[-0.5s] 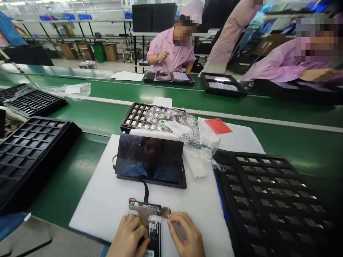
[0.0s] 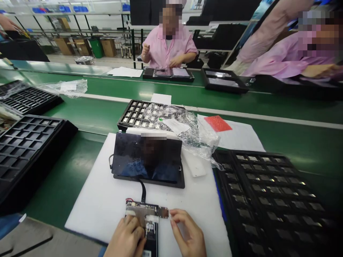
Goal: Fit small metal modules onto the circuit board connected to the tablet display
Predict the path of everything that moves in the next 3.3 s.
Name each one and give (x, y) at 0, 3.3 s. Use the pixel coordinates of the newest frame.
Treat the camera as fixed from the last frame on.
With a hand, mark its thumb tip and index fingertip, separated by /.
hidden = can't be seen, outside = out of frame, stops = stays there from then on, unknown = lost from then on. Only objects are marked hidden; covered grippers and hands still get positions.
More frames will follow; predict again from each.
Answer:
left hand: (138, 235)/(141, 239) outside/(141, 254)
right hand: (173, 220)/(172, 225) outside

